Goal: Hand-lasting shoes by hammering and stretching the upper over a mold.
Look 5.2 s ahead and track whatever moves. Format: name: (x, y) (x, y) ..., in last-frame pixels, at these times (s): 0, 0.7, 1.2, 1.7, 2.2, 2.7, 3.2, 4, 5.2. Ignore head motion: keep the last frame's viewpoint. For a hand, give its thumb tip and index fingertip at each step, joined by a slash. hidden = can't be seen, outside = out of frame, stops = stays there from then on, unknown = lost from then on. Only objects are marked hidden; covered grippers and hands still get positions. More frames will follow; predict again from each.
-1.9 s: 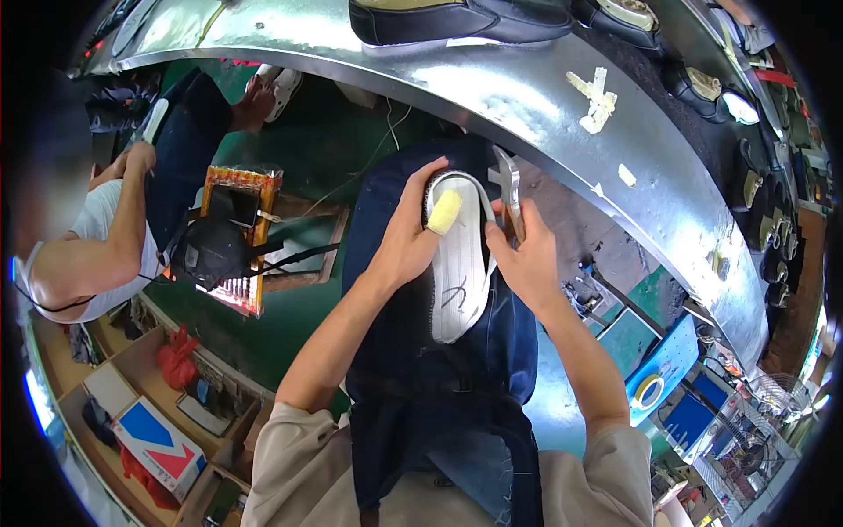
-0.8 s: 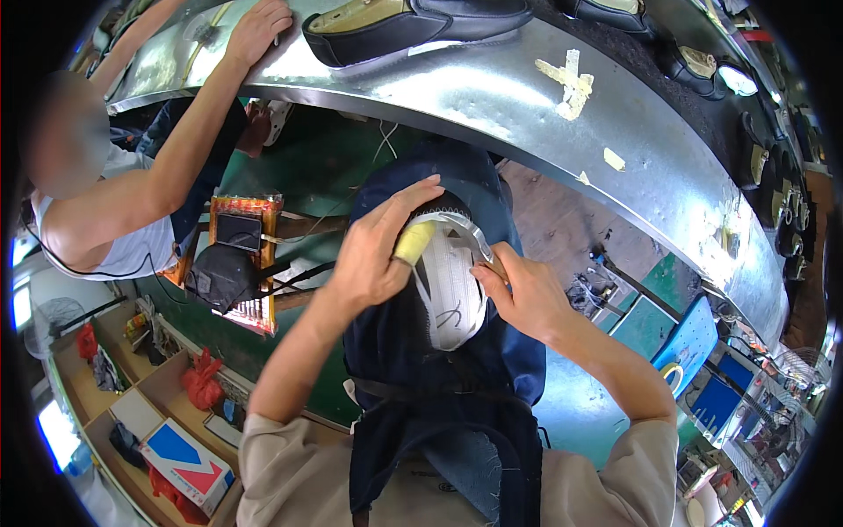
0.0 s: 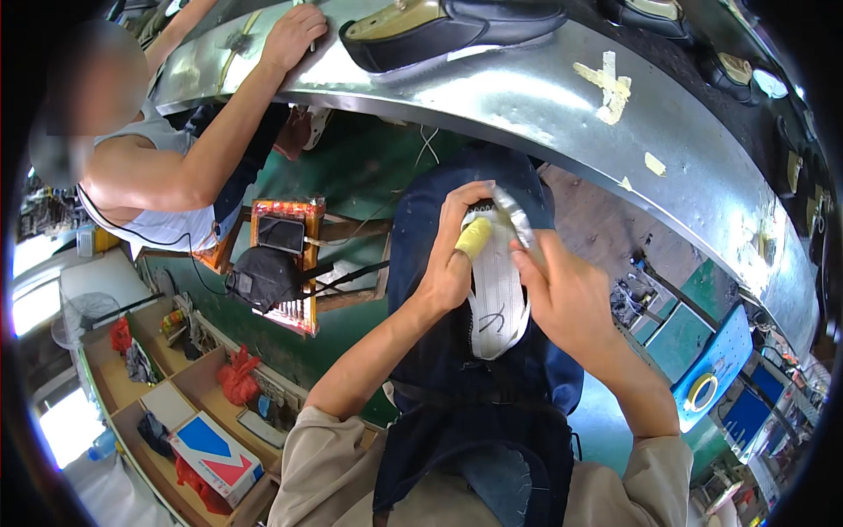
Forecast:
metal lasting pliers: (515, 220) (504, 309) (498, 275) (500, 240) (525, 260) (522, 319) (508, 280) (547, 263) (487, 280)
black shoe on a last: (497, 283) (503, 270) (491, 270) (494, 265) (493, 268) (498, 271) (508, 258) (477, 256) (480, 256)
left hand: (478, 223)/(489, 190) (462, 229)/(470, 195) (460, 249)/(460, 211) (488, 261)/(456, 200) (484, 266)/(463, 202) (477, 295)/(453, 259) (500, 309)/(466, 261) (438, 203)/(475, 203) (457, 263)/(456, 226)
right hand: (513, 254)/(526, 244) (538, 319)/(533, 309) (506, 301)/(525, 298) (505, 266)/(520, 252) (533, 279)/(541, 284) (528, 327)/(539, 345) (511, 309)/(529, 299) (542, 287)/(536, 284) (483, 298)/(503, 294)

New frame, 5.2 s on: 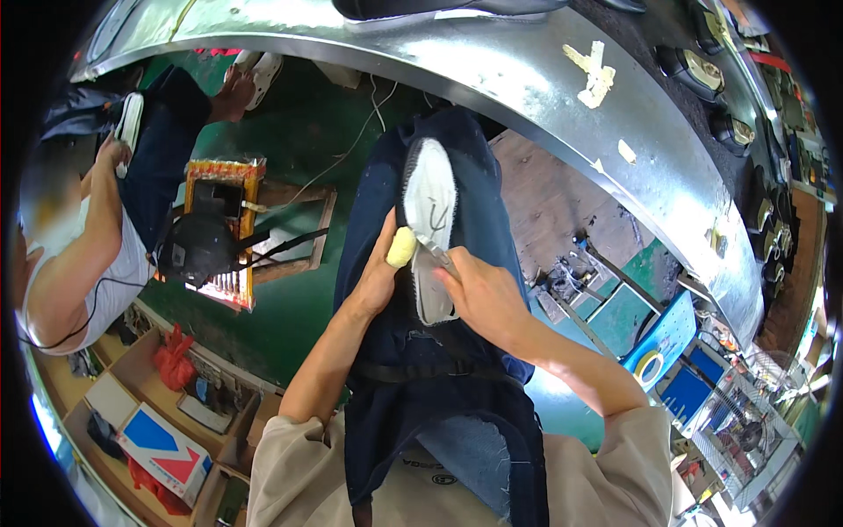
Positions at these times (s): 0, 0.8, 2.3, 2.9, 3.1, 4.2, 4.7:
metal lasting pliers: (439, 256) (448, 295) (452, 243) (461, 242) (471, 230) (614, 127) (616, 125)
black shoe on a last: (431, 231) (441, 234) (433, 241) (441, 242) (438, 245) (416, 256) (422, 252)
left hand: (407, 238)/(405, 199) (426, 239)/(412, 205) (401, 222)/(411, 187) (420, 229)/(419, 202) (436, 228)/(425, 193) (375, 216)/(435, 226) (383, 224)/(441, 230)
right hand: (435, 275)/(456, 271) (459, 315)/(474, 299) (459, 255)/(463, 267) (465, 273)/(471, 269) (484, 261)/(498, 242) (610, 151)/(621, 136) (480, 306)/(488, 250)

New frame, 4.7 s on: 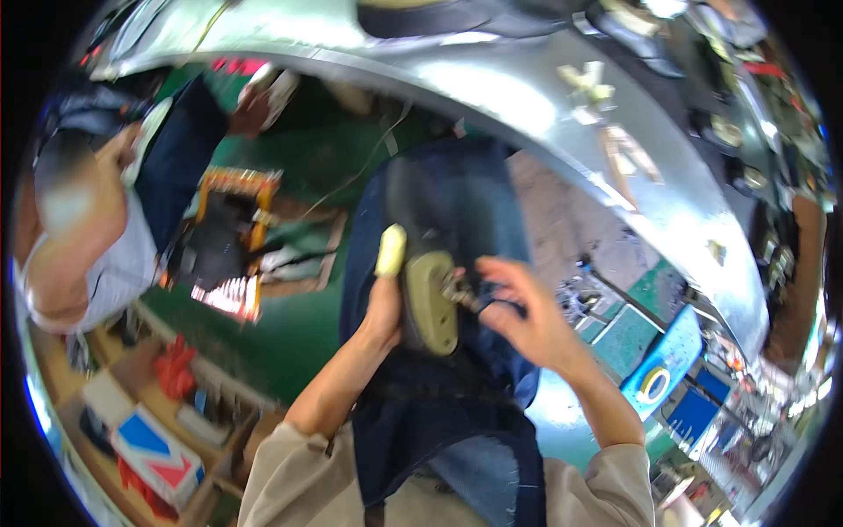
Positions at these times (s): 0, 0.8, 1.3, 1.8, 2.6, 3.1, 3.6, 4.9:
metal lasting pliers: (616, 148) (616, 148) (616, 148) (616, 148) (616, 148) (616, 148) (587, 129) (478, 255)
black shoe on a last: (424, 263) (720, 97) stops
black shoe on a last: (461, 17) (461, 17) (450, 38) (446, 156) (457, 252) (448, 248) (443, 269) (439, 271)
left hand: (387, 239)/(443, 248) (398, 259)/(401, 229) (355, 56)/(353, 39) (376, 148)/(406, 141) (435, 229)/(437, 225) (419, 222)/(430, 220) (380, 163)/(406, 155) (435, 227)/(429, 187)
right hand: (479, 316)/(487, 263) (700, 117)/(704, 121) (504, 117)/(514, 96) (468, 233)/(505, 146) (455, 334)/(464, 330) (430, 389)/(433, 366) (597, 153)/(610, 133) (477, 267)/(456, 264)

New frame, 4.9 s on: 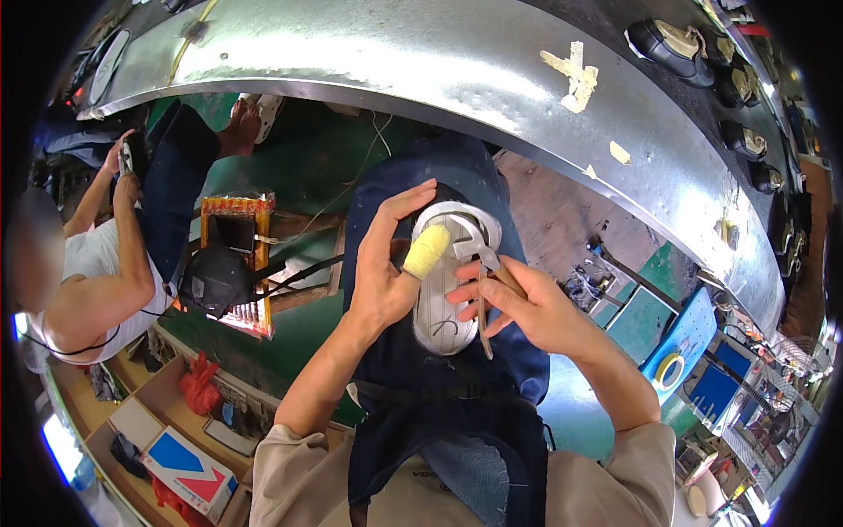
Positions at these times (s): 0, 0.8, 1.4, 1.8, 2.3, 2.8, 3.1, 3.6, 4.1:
metal lasting pliers: (485, 263) (466, 252) (522, 202) (473, 271) (456, 304) (448, 305) (459, 309) (448, 275) (448, 221)
black shoe on a last: (448, 279) (440, 277) (451, 274) (447, 266) (465, 262) (435, 256) (456, 245) (453, 249) (451, 262)
left hand: (439, 237)/(430, 194) (436, 215)/(453, 189) (434, 233)/(447, 189) (432, 236)/(422, 179) (439, 240)/(426, 196) (413, 261)/(440, 261) (437, 267)/(437, 250) (442, 294)/(407, 250) (416, 243)/(412, 204)
right hand: (485, 276)/(464, 271) (471, 284)/(491, 273) (488, 246)/(507, 241) (497, 284)/(504, 272) (488, 324)/(494, 312) (444, 317)/(455, 314) (468, 326)/(488, 319) (461, 290)/(477, 279) (460, 243)/(486, 239)

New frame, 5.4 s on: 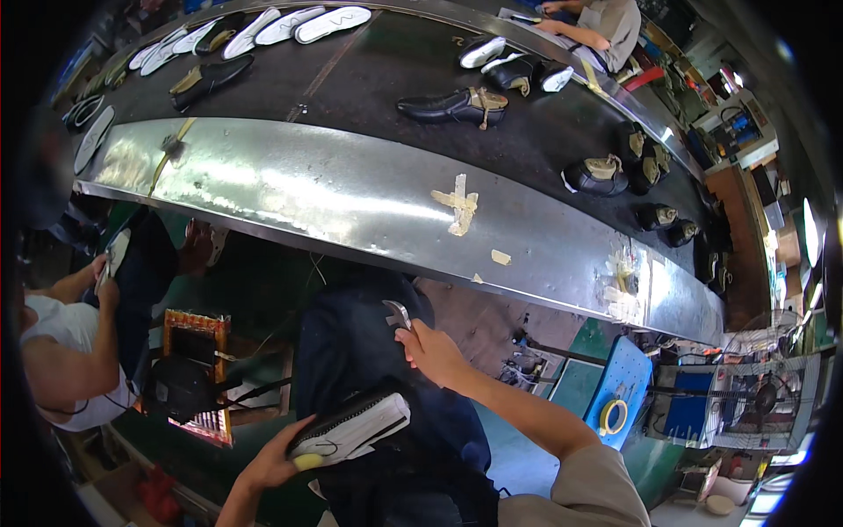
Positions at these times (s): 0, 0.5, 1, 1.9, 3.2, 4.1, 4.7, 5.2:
metal lasting pliers: (400, 319) (407, 337) (397, 379) (375, 375) (407, 388) (378, 358) (399, 371) (436, 355)
black shoe on a last: (350, 428) (337, 365) (397, 360) (378, 368) (391, 360) (387, 370) (378, 368) (373, 360)
left hand: (325, 469)/(319, 423) (277, 323)/(277, 310) (351, 347)/(360, 328) (350, 365)/(329, 331) (382, 399)/(337, 349) (347, 341)/(363, 328) (350, 348)/(344, 322) (328, 333)/(373, 332)
right hand: (399, 333)/(406, 342) (410, 360)/(411, 351) (398, 379)/(392, 389) (369, 388)/(377, 389) (417, 415)/(431, 408) (383, 369)/(405, 377) (395, 382)/(390, 385) (434, 353)/(423, 358)

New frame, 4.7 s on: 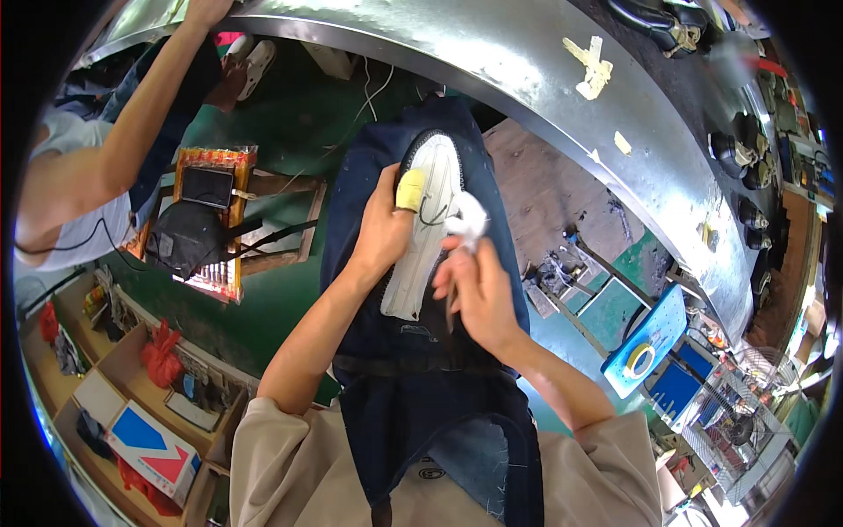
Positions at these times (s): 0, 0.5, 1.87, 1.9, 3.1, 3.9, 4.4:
metal lasting pliers: (465, 237) (507, 229) (642, 141) stops
black shoe on a last: (421, 224) (418, 214) (731, 137) stops
black loafer on a last: (655, 22) (655, 22) (655, 22) (655, 22) outside (442, 8) (442, 8)
black shoe with white insole: hidden hidden (706, 41) (706, 41) (706, 41) (708, 59) (682, 19)
left hand: (403, 197)/(401, 164) (384, 174)/(439, 182) (463, 105)/(470, 66) (451, 88)/(460, 50) outside outside outside
right hand: (457, 250)/(446, 251) (505, 225)/(487, 226) (724, 159)/(712, 154) (727, 157)/(719, 153) (692, 53)/(661, 49) (688, 62)/(721, 81) (698, 59)/(702, 8)

